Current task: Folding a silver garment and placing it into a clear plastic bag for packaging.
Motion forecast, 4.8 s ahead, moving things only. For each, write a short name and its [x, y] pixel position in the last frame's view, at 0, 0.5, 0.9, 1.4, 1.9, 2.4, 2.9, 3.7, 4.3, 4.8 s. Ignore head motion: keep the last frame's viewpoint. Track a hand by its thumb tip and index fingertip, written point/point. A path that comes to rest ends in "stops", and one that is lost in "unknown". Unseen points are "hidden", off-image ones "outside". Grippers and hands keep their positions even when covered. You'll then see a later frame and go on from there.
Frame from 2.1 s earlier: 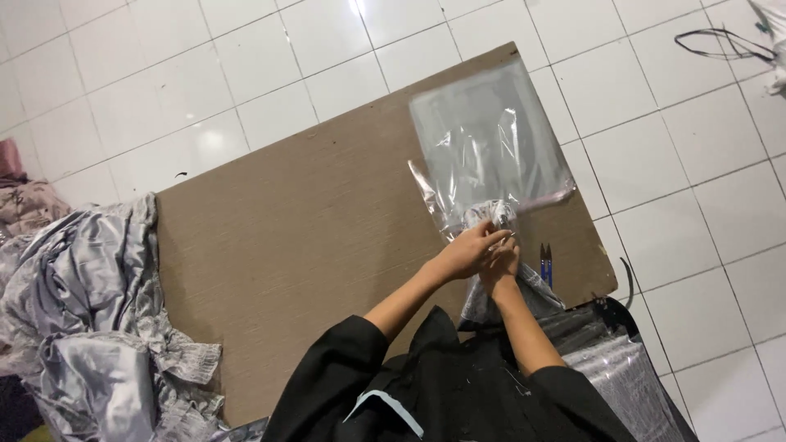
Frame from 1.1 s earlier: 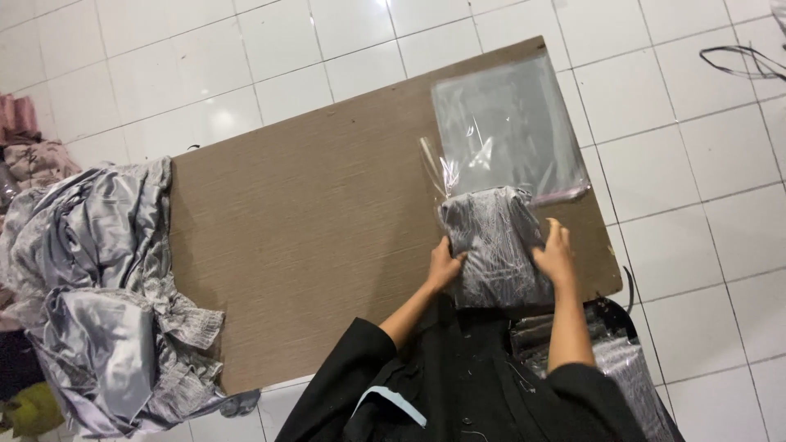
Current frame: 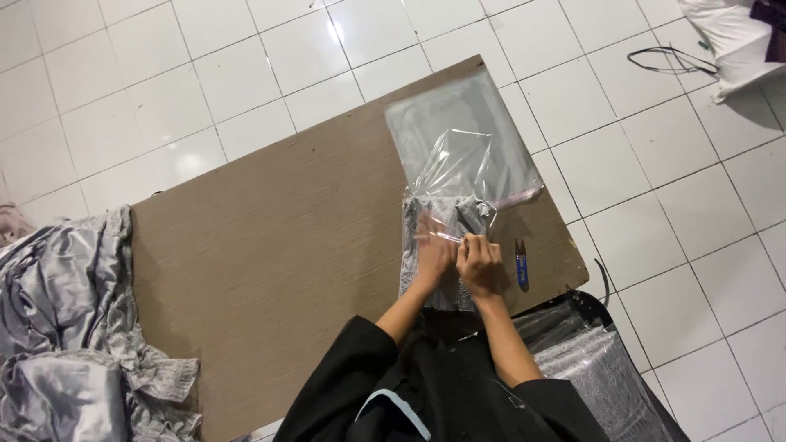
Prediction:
left hand: [458, 239]/[443, 219] [451, 217]/[423, 196] [489, 233]/[489, 205] [504, 240]/[505, 206] [500, 228]/[510, 206] [429, 264]/[420, 245] [407, 243]/[401, 230] [447, 256]/[446, 237] [436, 203]/[414, 191] [423, 266]/[419, 249]
right hand: [464, 239]/[465, 240] [467, 241]/[470, 243] [481, 237]/[484, 236] [485, 239]/[489, 237] [494, 242]/[496, 239] [502, 261]/[509, 245] [490, 262]/[504, 253] [459, 243]/[460, 242] [447, 240]/[448, 239] [493, 262]/[497, 248]

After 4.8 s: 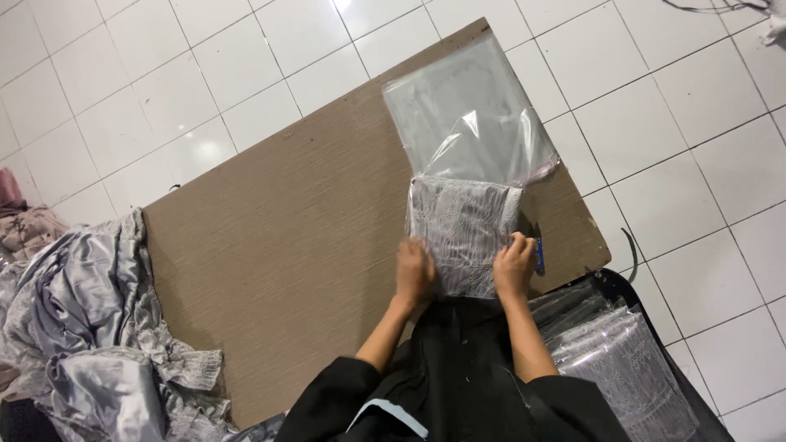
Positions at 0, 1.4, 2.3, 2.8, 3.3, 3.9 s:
folded silver garment: [462, 236] [465, 240] [456, 248] [444, 262] [435, 252] [430, 222]
clear plastic bag: [465, 210] [465, 222] [453, 237] [442, 256] [437, 258] [433, 241]
left hand: [434, 258]/[428, 241] [433, 204]/[414, 184] [415, 273]/[404, 271] [415, 305]/[402, 305] [410, 314]/[400, 320] [396, 303]/[390, 297]
right hand: [507, 252]/[511, 237] [502, 202]/[516, 191] [488, 259]/[498, 260] [484, 290]/[495, 286] [481, 302]/[488, 307] [486, 282]/[494, 280]

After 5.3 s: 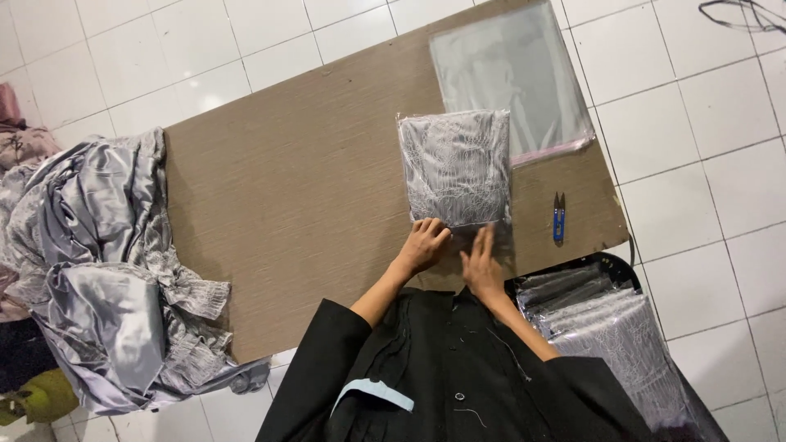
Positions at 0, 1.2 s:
left hand: [448, 242]/[445, 238] [416, 238]/[407, 225]
right hand: [463, 254]/[476, 229] [487, 257]/[491, 249]

